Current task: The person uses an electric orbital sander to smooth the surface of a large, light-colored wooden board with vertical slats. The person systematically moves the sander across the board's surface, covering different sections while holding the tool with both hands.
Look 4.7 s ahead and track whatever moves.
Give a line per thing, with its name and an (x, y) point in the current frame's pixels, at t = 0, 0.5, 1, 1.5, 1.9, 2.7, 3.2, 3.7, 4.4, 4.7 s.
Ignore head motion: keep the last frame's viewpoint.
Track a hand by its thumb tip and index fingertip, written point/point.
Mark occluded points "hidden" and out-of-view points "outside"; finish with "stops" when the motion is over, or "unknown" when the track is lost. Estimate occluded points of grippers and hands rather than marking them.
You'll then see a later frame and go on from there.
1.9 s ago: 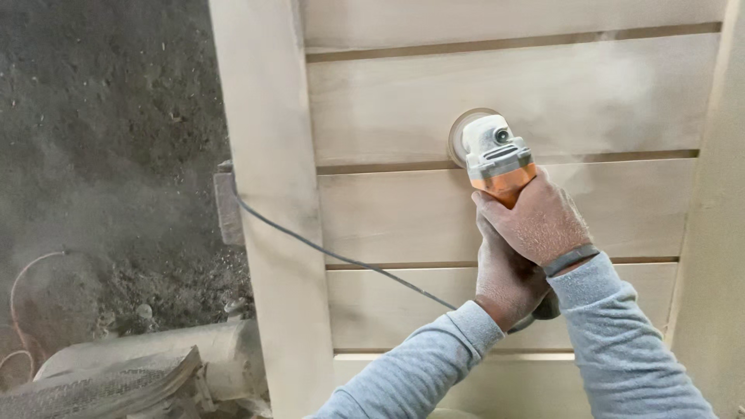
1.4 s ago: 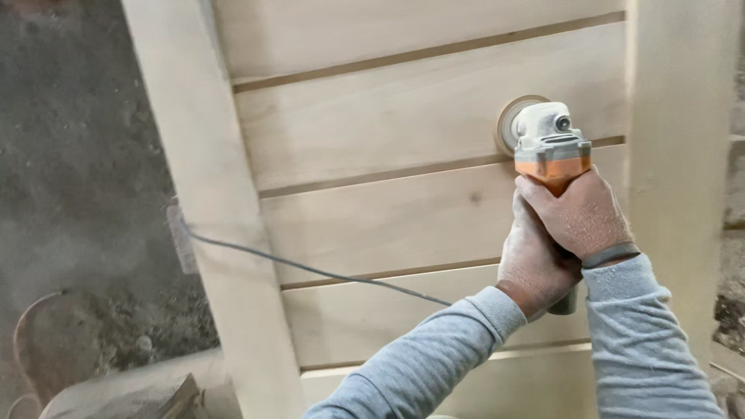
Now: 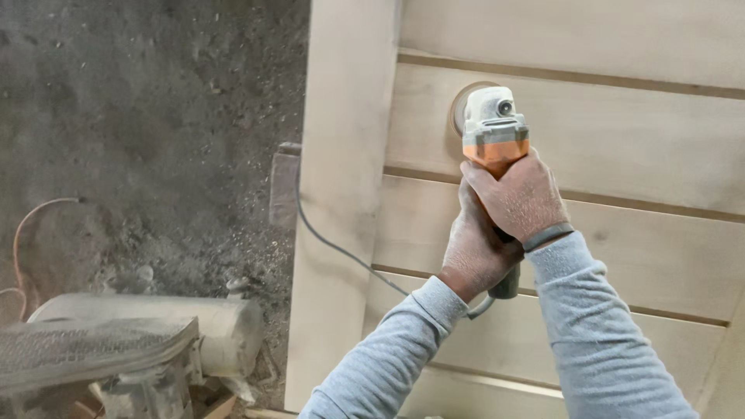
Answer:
orange and white corded electric sander: (497, 151) (448, 145) (635, 179) outside outside (561, 127) (450, 115) (645, 147) outside (704, 175)
left hand: (527, 234)/(475, 172) (499, 225)/(454, 181) (656, 263)/(611, 202) outside/(722, 216) outside/(736, 173) (593, 216)/(538, 150) (500, 197)/(453, 149) (668, 238)/(616, 170) outside/(730, 204) (697, 269)/(644, 184)
right hand: (468, 166)/(504, 162) (427, 165)/(466, 155) (603, 190)/(629, 185) (718, 204)/(727, 212) outside (531, 140)/(551, 135) (428, 137)/(465, 133) (616, 161)/(637, 162) outside (670, 179)/(676, 182)

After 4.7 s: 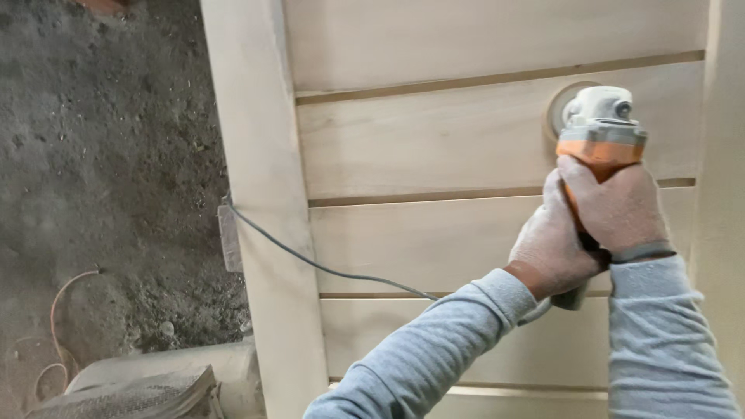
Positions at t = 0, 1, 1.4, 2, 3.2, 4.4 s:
orange and white corded electric sander: (600, 152) (335, 140) (333, 155) (443, 154) (502, 117) (331, 177)
left hand: (612, 248)/(551, 170) (369, 216)/(322, 162) (378, 221)/(333, 177) (474, 234)/(431, 179) (529, 203)/(497, 145) (358, 254)/(314, 195)
right hand: (568, 163)/(583, 162) (315, 157)/(357, 151) (316, 173)/(360, 162) (419, 171)/(449, 165) (475, 136)/(503, 137) (311, 194)/(352, 182)

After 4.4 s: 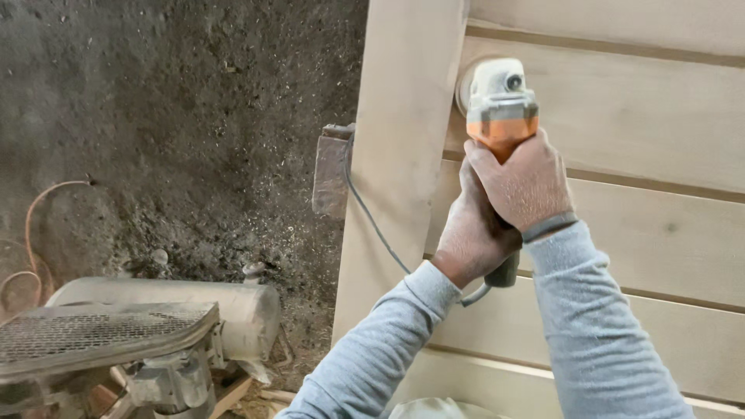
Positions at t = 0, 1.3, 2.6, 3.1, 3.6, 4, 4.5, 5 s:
orange and white corded electric sander: (503, 129) (464, 297) (660, 353) outside outside outside (719, 353) (605, 325)
left hand: (524, 223)/(469, 146) (493, 384)/(445, 308) outside/(683, 381) outside/(744, 372) outside outside outside/(681, 355) (617, 412)/(574, 333)
right hand: (473, 145)/(512, 141) (436, 308)/(474, 299) (641, 364)/(672, 359) outside outside outside (690, 352)/(689, 347) (572, 331)/(588, 323)

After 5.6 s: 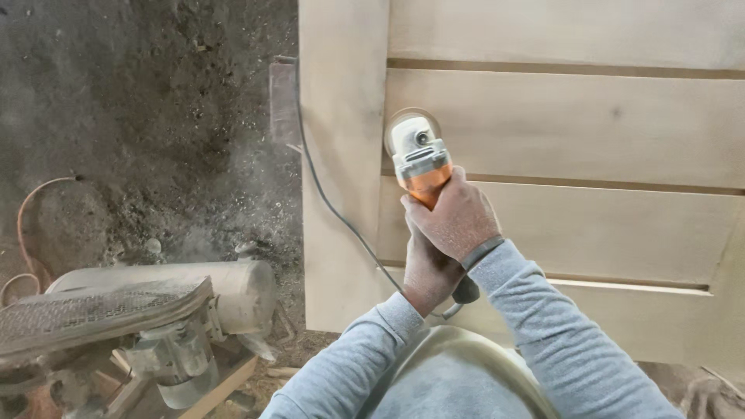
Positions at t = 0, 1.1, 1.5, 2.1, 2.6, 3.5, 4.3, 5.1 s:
orange and white corded electric sander: (427, 179) (691, 209) outside (632, 169) (514, 163) (550, 161) outside (665, 130)
left hand: (478, 249)/(444, 209) (711, 290)/(658, 221) outside/(706, 213) (663, 251)/(607, 189) (548, 239)/(497, 184) (593, 241)/(558, 191) outside/(721, 182) (686, 217)/(636, 154)
right hand: (407, 199)/(445, 186) (659, 217)/(683, 212) (711, 207)/(717, 210) (600, 179)/(628, 176) (485, 177)/(522, 168) (528, 171)/(565, 163) (727, 172)/(734, 178) (632, 141)/(642, 143)

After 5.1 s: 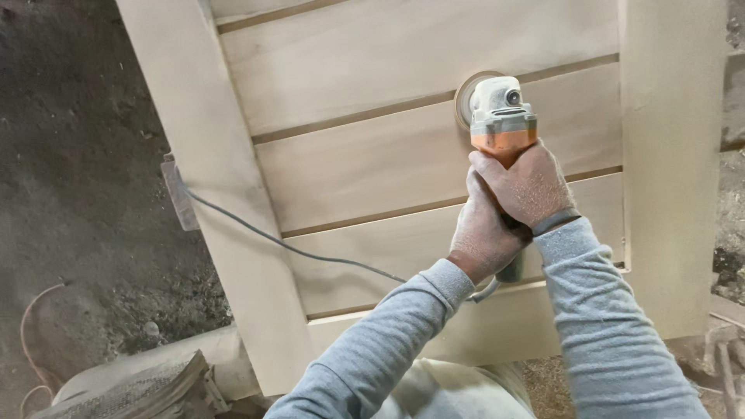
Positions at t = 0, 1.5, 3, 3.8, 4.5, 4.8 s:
orange and white corded electric sander: (504, 140) (354, 188) (438, 171) (307, 230) (443, 226) (522, 207)
left hand: (540, 218)/(489, 166) (408, 251)/(374, 216) (469, 244)/(419, 193) (361, 291)/(331, 252) (497, 296)/(456, 251) (561, 280)/(518, 232)
right hand: (478, 158)/(497, 151) (331, 211)/(371, 186) (411, 186)/(432, 174) (287, 251)/(327, 233) (420, 243)/(456, 228) (500, 221)/(530, 210)

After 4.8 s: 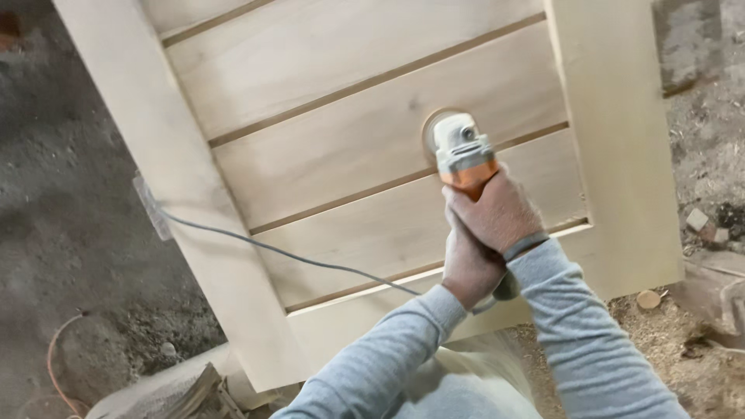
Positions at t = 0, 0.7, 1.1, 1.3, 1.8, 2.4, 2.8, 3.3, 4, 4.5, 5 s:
orange and white corded electric sander: (470, 173) (558, 170) (465, 191) (420, 207) (286, 255) (300, 307) (333, 317) (333, 315) (362, 309) (444, 288) (549, 256)
left hand: (516, 240)/(471, 199) (576, 248)/(524, 191) (496, 263)/(447, 213) (452, 278)/(405, 228) (326, 319)/(282, 273) (336, 368)/(309, 326) (389, 373)/(365, 334) (386, 364)/(362, 330) (424, 352)/(403, 323) (501, 343)/(478, 307) (583, 331)/(531, 277)
right hand: (448, 189)/(481, 176) (528, 180)/(539, 176) (440, 205)/(457, 200) (397, 222)/(417, 214) (269, 276)/(305, 253) (277, 325)/(315, 305) (312, 342)/(341, 319) (318, 342)/(345, 316) (353, 337)/(374, 307) (425, 314)/(455, 286) (525, 275)/(547, 261)

